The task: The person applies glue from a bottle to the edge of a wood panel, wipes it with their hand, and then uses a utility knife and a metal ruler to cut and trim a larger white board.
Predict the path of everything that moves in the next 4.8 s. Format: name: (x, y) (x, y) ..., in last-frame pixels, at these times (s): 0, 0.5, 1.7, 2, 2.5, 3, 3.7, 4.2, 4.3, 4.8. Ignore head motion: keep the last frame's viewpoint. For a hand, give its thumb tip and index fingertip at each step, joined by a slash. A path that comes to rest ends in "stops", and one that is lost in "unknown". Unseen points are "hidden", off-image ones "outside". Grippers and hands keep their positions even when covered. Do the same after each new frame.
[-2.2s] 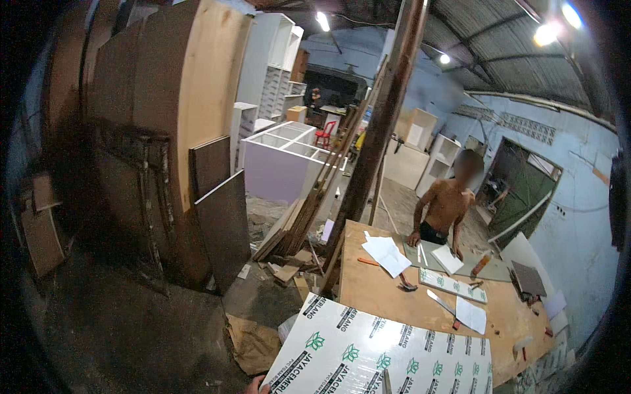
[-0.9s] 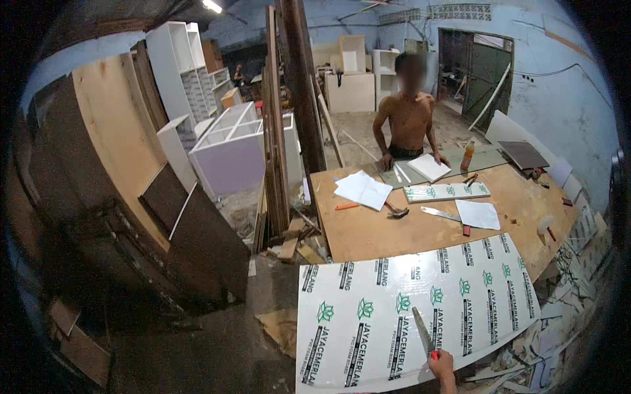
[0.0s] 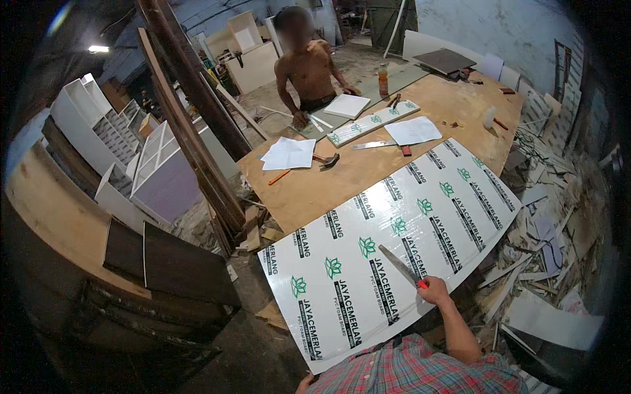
large white printed foam board: (386, 241) (386, 241) (386, 241) (386, 241) (388, 242) (388, 244) (389, 237) (396, 235) (399, 232) (409, 232)
red-handled metal file: (404, 269) (403, 268) (401, 268) (400, 268) (400, 267) (405, 268) (403, 268) (492, 236) (502, 239) (494, 247)
left hand: (311, 367)/(318, 366) (313, 367)/(320, 365) (307, 361)/(304, 359) (305, 357)/(301, 355) (305, 340)/(286, 333) (301, 336)/(298, 333) (297, 339)/(300, 340) (286, 342)/(290, 347) (287, 343)/(290, 345) (292, 339)/(288, 343)
right hand: (420, 288)/(424, 286) (420, 287)/(423, 285) (419, 288)/(423, 286) (419, 288)/(422, 286) (418, 287)/(421, 286) (421, 288)/(425, 286) (418, 289)/(423, 288) (483, 257)/(484, 266) (489, 258)/(490, 267) (477, 257)/(478, 267)

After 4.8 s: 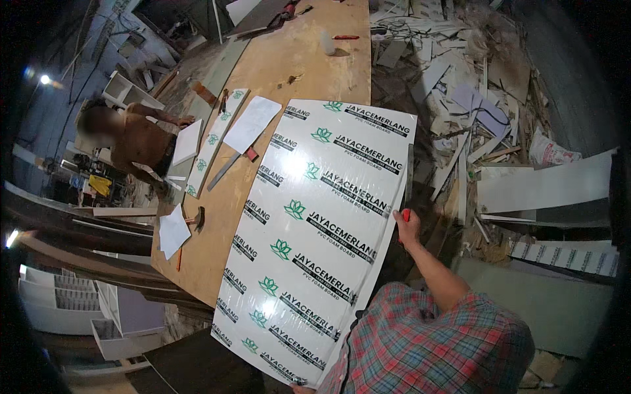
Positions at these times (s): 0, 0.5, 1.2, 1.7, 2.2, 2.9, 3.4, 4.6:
large white printed foam board: (311, 227) (313, 225) (316, 225) (312, 222) (309, 218) (314, 222) (310, 226) (316, 244)
red-handled metal file: (408, 187) (418, 172) (416, 152) (401, 146) (394, 118) (379, 122) (381, 112) (369, 128)
left hand: (288, 374)/(290, 375) (298, 377)/(293, 383) (360, 293)/(345, 292) (383, 230)/(376, 228) (414, 155)/(409, 152) (409, 163)/(405, 162) (403, 161)/(399, 162) (376, 143)/(371, 147)
right hand: (395, 211)/(402, 219) (405, 185)/(410, 194) (406, 161)/(410, 168) (407, 168)/(411, 170) (412, 127)/(419, 127) (399, 131)/(406, 128) (399, 126)/(408, 127) (391, 120)/(392, 117)

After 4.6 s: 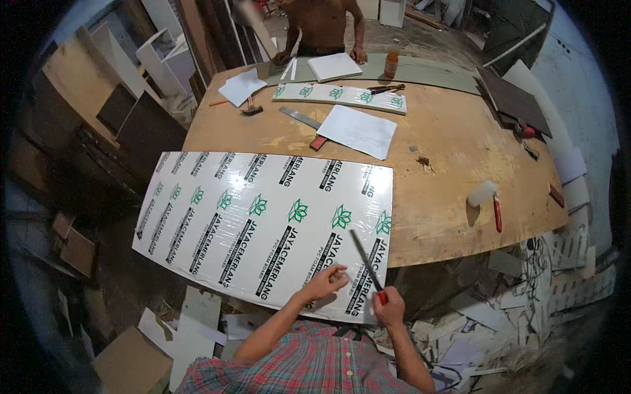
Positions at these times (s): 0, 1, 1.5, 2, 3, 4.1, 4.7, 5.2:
red-handled metal file: (370, 268) (319, 171) (326, 155) (329, 159) (327, 190) stops
small white square panel: (334, 66) (334, 66) (331, 66) (324, 59) (291, 104) (234, 200) (238, 191) (233, 190)
metal try square with red stock: (306, 121) (306, 121) (306, 121) (306, 121) (306, 121) (306, 121) (309, 124) (276, 103)
left hand: (344, 280)/(344, 274) (330, 156)/(334, 159) (325, 153)/(332, 154) (331, 158)/(335, 159) (319, 146)/(289, 110) (230, 187)/(225, 149) (245, 173)/(238, 156) (232, 162)/(231, 154)
right hand: (376, 294)/(382, 294) (337, 96)/(335, 90) (335, 79)/(335, 71) (334, 67)/(337, 62) (303, 102)/(314, 105) (324, 178)/(335, 172) (323, 133)/(327, 128) (288, 113)/(288, 111)

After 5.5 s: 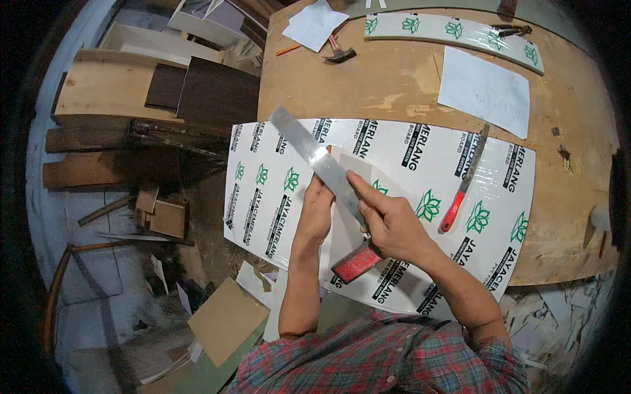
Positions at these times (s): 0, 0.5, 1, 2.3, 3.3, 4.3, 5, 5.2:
metal try square with red stock: (333, 179) (340, 173) (341, 173) (345, 175) (344, 176) (340, 177) (339, 177) (338, 172)
left hand: (336, 176)/(331, 153) (336, 180)/(339, 158) (333, 182)/(338, 157) (329, 154)/(337, 148) (326, 154)/(334, 151) (322, 151)/(331, 150) stops

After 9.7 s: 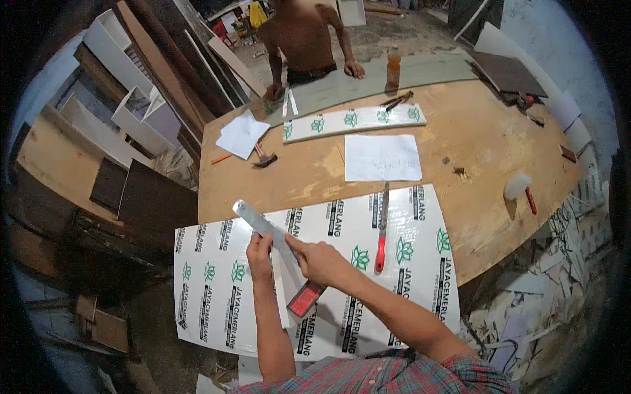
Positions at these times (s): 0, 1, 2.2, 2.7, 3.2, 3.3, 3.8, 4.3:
small white square panel: (288, 281) (284, 286) (336, 282) (327, 282) (314, 221) (314, 213) (317, 180) (316, 166)
metal try square with red stock: (278, 240) (286, 220) (372, 245) (406, 264) (443, 271) (441, 269) (445, 270) (447, 272)
left hand: (267, 236)/(270, 232) (287, 279)/(274, 249) (318, 296)/(315, 263) (308, 286)/(302, 258) (296, 231)/(283, 209) (295, 221)/(283, 202) (297, 195)/(300, 189) (297, 185)/(300, 180)
right hand: (298, 256)/(288, 236) (306, 243)/(299, 228) (370, 259)/(359, 237) (410, 254)/(400, 248) (440, 283)/(436, 278) stops

